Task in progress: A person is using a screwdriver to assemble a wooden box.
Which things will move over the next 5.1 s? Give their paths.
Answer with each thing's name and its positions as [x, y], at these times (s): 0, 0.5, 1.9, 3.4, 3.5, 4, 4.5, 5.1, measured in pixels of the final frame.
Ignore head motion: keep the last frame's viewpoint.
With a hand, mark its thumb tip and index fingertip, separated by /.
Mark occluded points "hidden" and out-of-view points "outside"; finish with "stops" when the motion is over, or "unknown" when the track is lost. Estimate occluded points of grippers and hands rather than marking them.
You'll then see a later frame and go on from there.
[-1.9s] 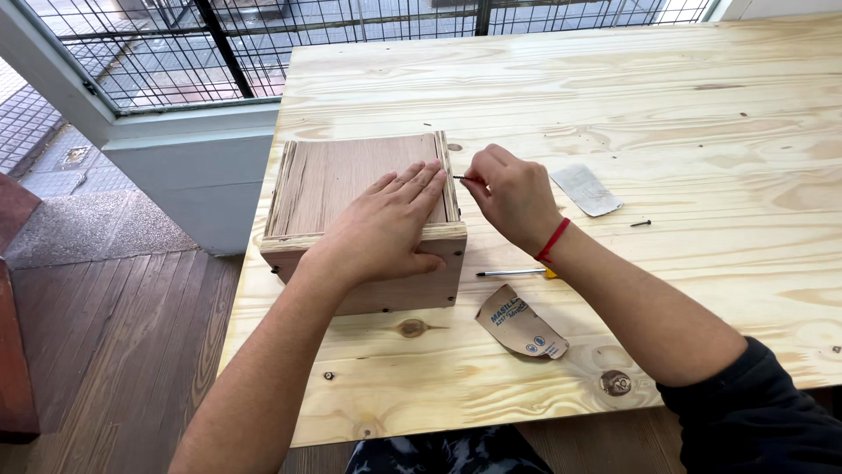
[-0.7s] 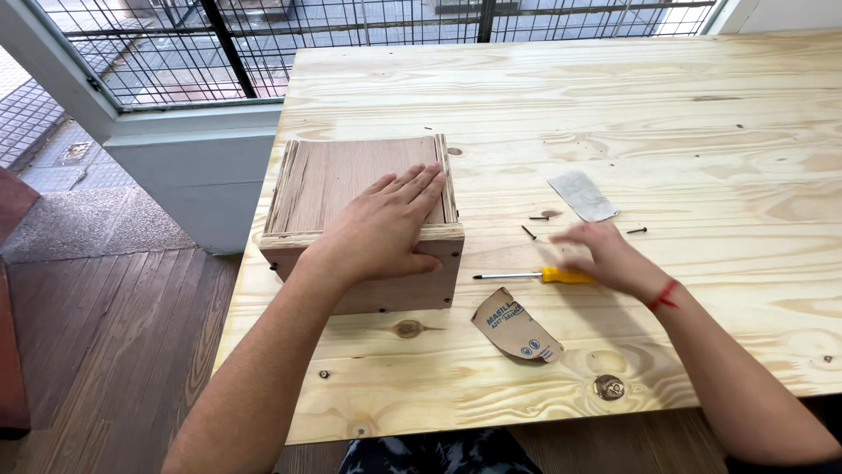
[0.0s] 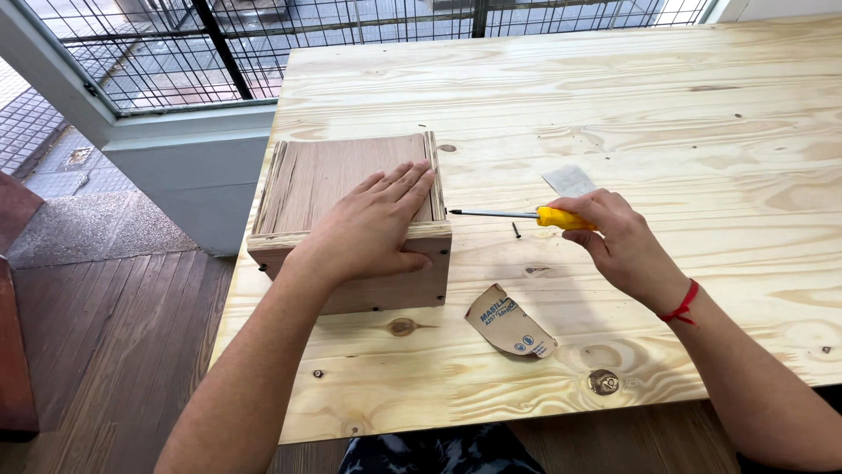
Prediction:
right hand: [565, 229]/[551, 203] [564, 221]/[558, 190] [558, 225]/[571, 193] [572, 210]/[579, 180] [570, 207]/[583, 177] [573, 206]/[582, 179] [571, 222]/[593, 187] [577, 220]/[580, 190]

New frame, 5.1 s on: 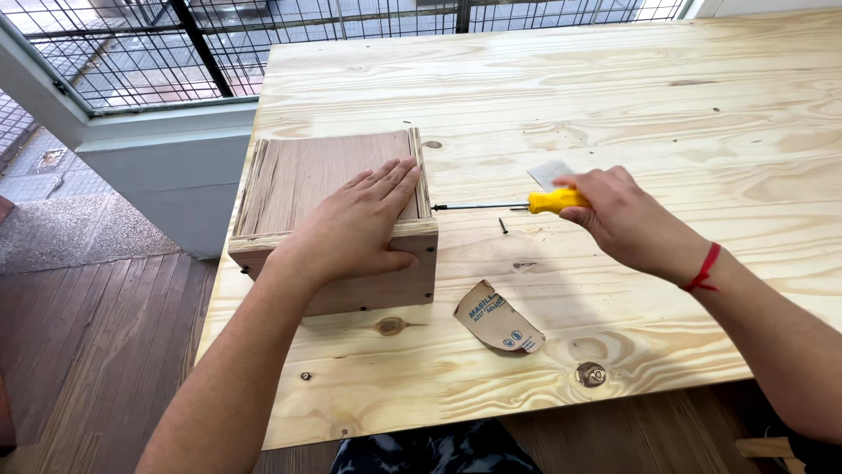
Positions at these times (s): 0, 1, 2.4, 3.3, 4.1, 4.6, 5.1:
right hand: [562, 213]/[564, 184] [565, 211]/[560, 185] [564, 205]/[576, 178] [561, 205]/[580, 177] [573, 210]/[571, 184] [572, 214]/[591, 183] [568, 221]/[590, 170]

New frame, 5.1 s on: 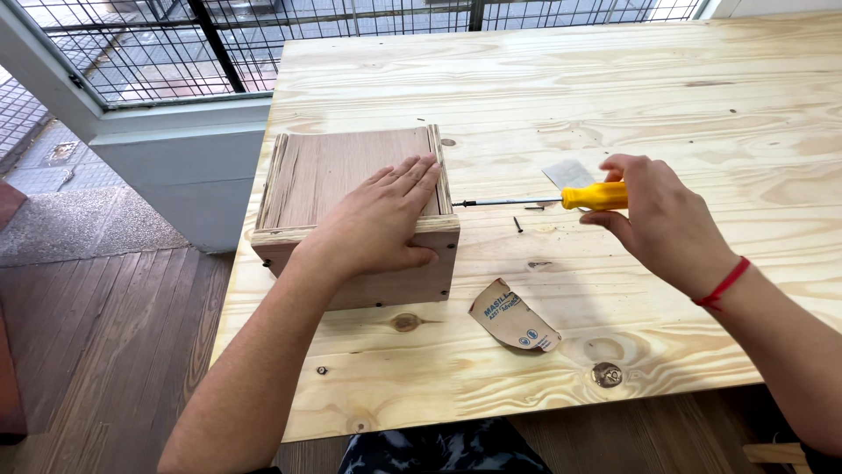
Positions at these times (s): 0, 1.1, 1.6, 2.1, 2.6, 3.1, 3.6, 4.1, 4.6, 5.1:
yellow-handled screwdriver: [556, 199] [557, 207] [559, 203] [565, 213] [542, 284] stops
black screw: [459, 204] [460, 206] [461, 206] [461, 205] [461, 205] [457, 205] [459, 205] [458, 205] [544, 217] [545, 226]
left hand: [431, 261]/[438, 167] [455, 139]/[441, 122] [450, 140]/[448, 127] [454, 161]/[450, 145] [466, 177]/[450, 151] [464, 180]/[449, 148] [463, 179]/[451, 149] [465, 178]/[450, 151] [467, 181]/[448, 157] [444, 155]/[441, 120]
right hand: [586, 221]/[610, 169] [587, 226]/[590, 197] [583, 215]/[605, 182] [594, 230]/[587, 205] [552, 291]/[548, 266] [460, 205]/[457, 211] [465, 204]/[470, 206] [464, 203]/[465, 209] [547, 216]/[549, 211] [459, 211]/[451, 178]

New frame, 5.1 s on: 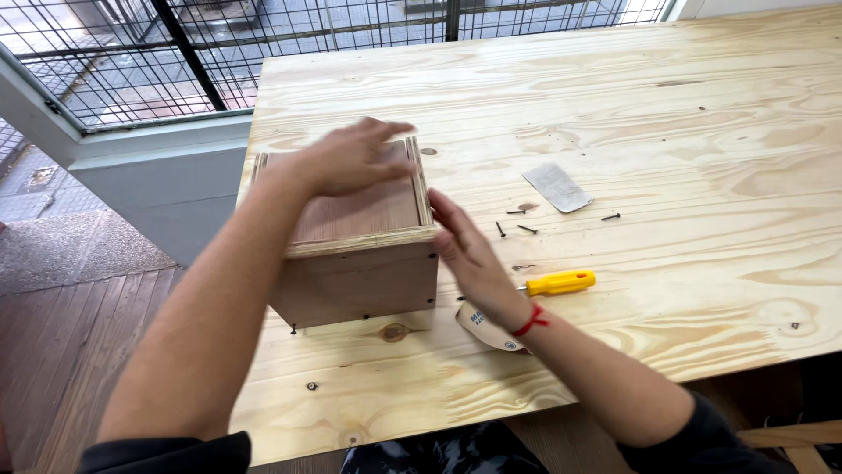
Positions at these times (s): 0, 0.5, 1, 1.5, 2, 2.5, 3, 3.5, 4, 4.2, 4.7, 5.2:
plywood box: [345, 234] [345, 232] [374, 249] [378, 258] stops
yellow-handled screwdriver: [534, 286] [534, 286] [534, 286] [534, 286] [524, 288] [517, 170] [510, 164] [507, 163] [504, 169] [503, 168] stops
left hand: [419, 168]/[416, 132] [245, 171]/[265, 170] [321, 286]/[291, 261] [389, 207]/[381, 162] [453, 173]/[420, 155] [424, 173]/[423, 143] [420, 179]/[421, 145] [420, 177]/[421, 144] [419, 177]/[420, 144] [419, 178]/[422, 144] [419, 179]/[420, 145] [426, 178]/[419, 146]
right hand: [436, 222]/[429, 189] [440, 209]/[433, 178] [447, 135]/[420, 148] [472, 201]/[462, 185] [558, 298]/[550, 279] [542, 181]/[540, 160] [538, 175]/[532, 153] [537, 173]/[531, 152] [530, 180]/[526, 156] [534, 175]/[531, 153] [527, 171]/[535, 148] [525, 176]/[540, 147]

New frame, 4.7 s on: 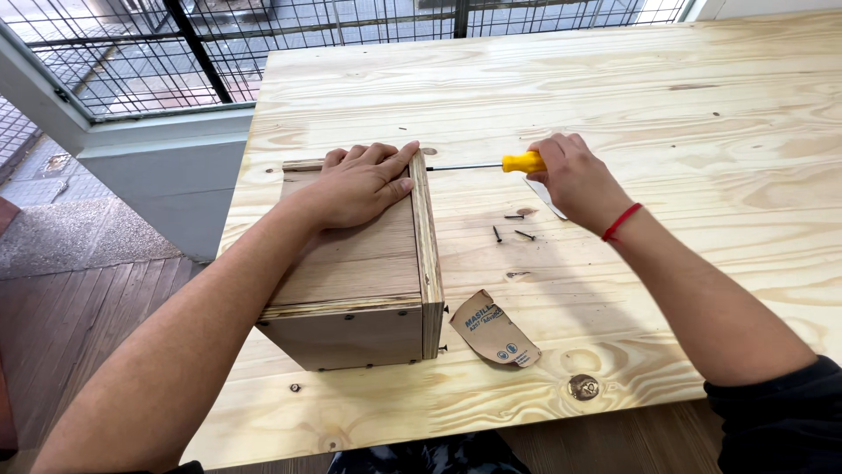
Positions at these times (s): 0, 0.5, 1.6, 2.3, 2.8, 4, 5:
yellow-handled screwdriver: [501, 165] [501, 165] [503, 166] [503, 167] [505, 163] [507, 160] [531, 298]
left hand: [412, 180]/[416, 145] [419, 180]/[414, 146] [436, 191]/[416, 146] [414, 179]/[415, 144] stops
right hand: [527, 174]/[536, 150] [524, 180]/[540, 150] [517, 184]/[531, 141] [519, 185]/[530, 148] [519, 171]/[531, 152] [528, 168]/[544, 143] [530, 268]/[529, 246]

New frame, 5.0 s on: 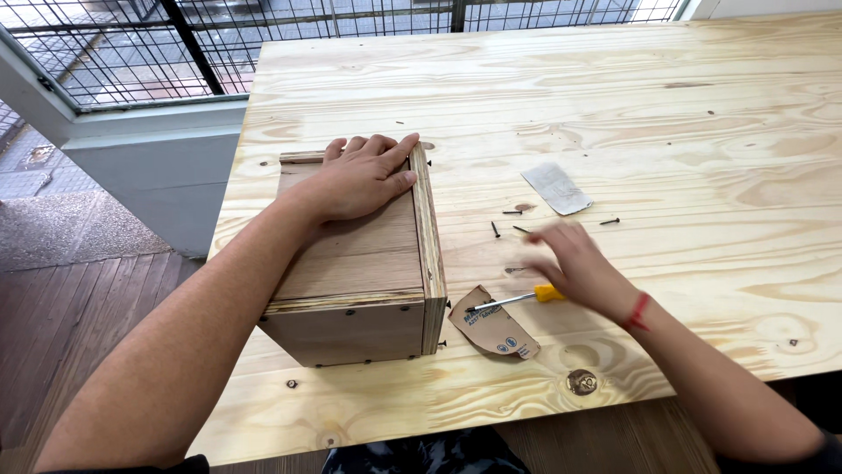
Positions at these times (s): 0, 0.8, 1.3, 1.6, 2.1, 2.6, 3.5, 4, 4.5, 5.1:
black screw: [429, 163] [428, 161] [426, 159] [427, 160] [426, 157] [426, 158] [426, 158] [427, 153] [508, 226] [508, 244]
left hand: [413, 173]/[414, 137] [413, 173]/[415, 139] [414, 172]/[414, 137] [413, 173]/[414, 139] [411, 172]/[413, 138] [413, 173]/[413, 139] [412, 173]/[412, 137] [414, 172]/[412, 137] [421, 173]/[414, 135] [444, 249]/[433, 193]
right hand: [529, 264]/[527, 242] [432, 142]/[428, 179] [426, 154]/[426, 183] [432, 160]/[431, 163] [433, 160]/[441, 169] [433, 160]/[441, 168] [430, 161]/[438, 168] [433, 162]/[437, 163] [514, 227]/[511, 225] [568, 297]/[555, 270]

